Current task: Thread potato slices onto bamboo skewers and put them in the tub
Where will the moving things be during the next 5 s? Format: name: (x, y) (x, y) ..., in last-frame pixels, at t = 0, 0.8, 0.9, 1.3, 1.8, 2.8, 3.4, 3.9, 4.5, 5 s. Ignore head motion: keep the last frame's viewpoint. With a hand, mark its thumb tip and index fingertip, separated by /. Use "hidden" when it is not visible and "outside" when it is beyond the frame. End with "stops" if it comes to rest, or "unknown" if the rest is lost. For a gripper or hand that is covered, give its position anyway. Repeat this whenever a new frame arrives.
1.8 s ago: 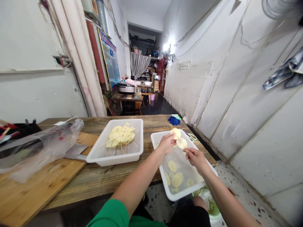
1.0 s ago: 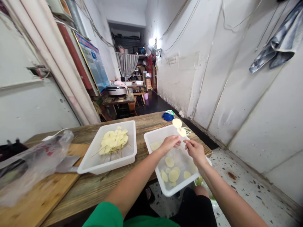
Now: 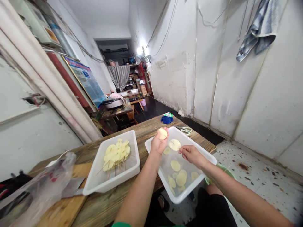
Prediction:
bamboo skewer with potato slices: (174, 145) (174, 148) (174, 148) (177, 139) (188, 133) (181, 146) stops
potato slice: (162, 134) (163, 136) (163, 136) (169, 131) (184, 123) (174, 142) (174, 143) (174, 141) (173, 142) (174, 140)
potato slice: hidden hidden hidden hidden (177, 166) (161, 132) (162, 132) (164, 133) (163, 134) (167, 134)
left hand: (159, 131)/(162, 129) (158, 130)/(161, 130) (160, 130)/(163, 131) (163, 129)/(170, 130) (175, 168)/(175, 162) (160, 131)/(160, 132) (162, 132)/(161, 131) (162, 132)/(162, 133) (161, 134)/(162, 134) (165, 134)/(165, 135)
right hand: (180, 150)/(180, 155) (178, 153)/(180, 156) (178, 152)/(179, 156) (181, 144)/(181, 149) (190, 140)/(188, 144) (191, 153)/(190, 157) (191, 153)/(190, 158) (191, 152)/(190, 156) (192, 153)/(191, 157) (191, 151)/(190, 155)

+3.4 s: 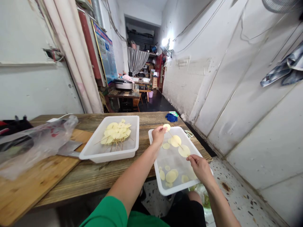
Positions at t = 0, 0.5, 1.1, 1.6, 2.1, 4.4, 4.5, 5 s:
bamboo skewer with potato slices: (181, 147) (182, 146) (181, 147) (181, 145) (194, 136) hidden hidden hidden
potato slice: (176, 141) (176, 139) (175, 141) (177, 138) (193, 130) hidden hidden hidden
potato slice: (167, 127) (168, 129) (167, 130) (171, 131) (191, 121) hidden hidden hidden
left hand: (167, 127)/(166, 126) (167, 128)/(167, 128) (165, 129)/(166, 129) (169, 130)/(169, 131) (173, 148)/(171, 144) unknown
right hand: (190, 157)/(187, 160) (191, 156)/(187, 158) (191, 157)/(187, 160) (190, 154)/(188, 158) (197, 150)/(194, 152) (160, 125)/(160, 132) (184, 123)/(180, 127) (187, 146)/(188, 146)

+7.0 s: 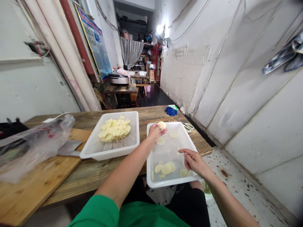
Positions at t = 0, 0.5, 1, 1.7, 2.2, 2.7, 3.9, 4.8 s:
bamboo skewer: (174, 147) (176, 140) (176, 142) stops
left hand: (162, 124)/(162, 124) (167, 126)/(164, 125) (166, 125)/(164, 125) (166, 126)/(164, 125) (167, 125)/(165, 126) (169, 127)/(168, 128) (165, 123)/(163, 124) (166, 125)/(165, 126)
right hand: (184, 155)/(178, 152) (181, 148)/(177, 143) (182, 148)/(177, 145) stops

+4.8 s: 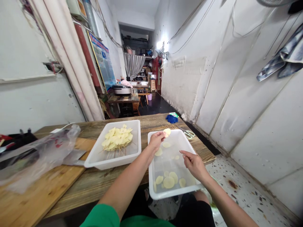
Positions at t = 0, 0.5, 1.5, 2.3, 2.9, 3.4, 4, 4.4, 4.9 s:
bamboo skewer: (179, 149) (179, 149) (175, 140) (172, 141) (172, 141) (173, 142) (173, 142) stops
right hand: (184, 156)/(180, 152) (183, 155)/(179, 151) (173, 139)/(170, 138) (171, 143)/(166, 141) (172, 144)/(167, 141) (173, 144)/(169, 142) (173, 143)/(169, 142) (172, 142)/(172, 148) (174, 145)/(171, 148)

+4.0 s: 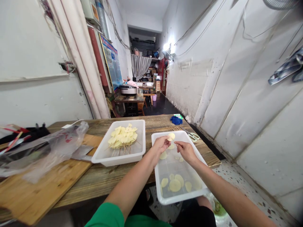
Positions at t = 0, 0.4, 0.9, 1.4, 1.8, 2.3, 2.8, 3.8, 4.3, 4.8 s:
bamboo skewer: (177, 144) (178, 145) (177, 146) (175, 148) (175, 144) (173, 141) (170, 140) (186, 128) (183, 138) (179, 147)
potato slice: (171, 136) (173, 137) (168, 133) (167, 136) (167, 133) (165, 132) (165, 131) (186, 128) (183, 135) (179, 148)
potato slice: hidden hidden hidden hidden hidden hidden hidden (173, 142) (172, 140) (170, 133)
left hand: (169, 137)/(169, 136) (171, 138)/(171, 137) (166, 133)/(167, 132) (168, 133)/(169, 133) (167, 132)/(169, 132) (162, 126)/(168, 126) (162, 128)/(167, 128) (176, 141)/(175, 139) (174, 141)/(173, 141) (172, 135)/(170, 134)
right hand: (177, 144)/(173, 144) (177, 144)/(176, 150) (178, 147)/(175, 149) (176, 150)/(173, 152) (175, 145)/(175, 147) (174, 143)/(173, 144) (171, 142)/(170, 144) (185, 132)/(184, 133) (184, 141)/(183, 142) (184, 153)/(180, 155)

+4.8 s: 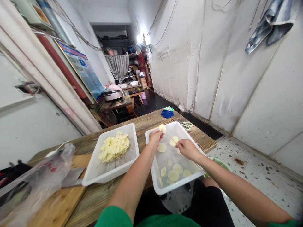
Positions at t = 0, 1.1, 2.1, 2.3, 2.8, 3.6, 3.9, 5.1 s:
bamboo skewer: (173, 141) (174, 139) (173, 137) (172, 137) (173, 137) (171, 138) (167, 140) (174, 143)
potato slice: (174, 141) (175, 139) (173, 137) (172, 137) (173, 136) (162, 129) (159, 130) (175, 143)
potato slice: (162, 129) (167, 128) (165, 129) (165, 129) (168, 131) (157, 125) (155, 126) (161, 129)
left hand: (164, 130)/(163, 129) (167, 130)/(167, 130) (163, 129)/(164, 129) (162, 129)/(163, 129) (165, 130)/(165, 131) (160, 124)/(163, 124) (159, 124)/(162, 123) (157, 123)/(163, 123)
right hand: (179, 145)/(176, 148) (180, 143)/(176, 147) (177, 141)/(175, 145) (177, 140)/(175, 145) (176, 140)/(175, 145) (175, 141)/(174, 145) (170, 142)/(171, 146) (178, 149)/(179, 153)

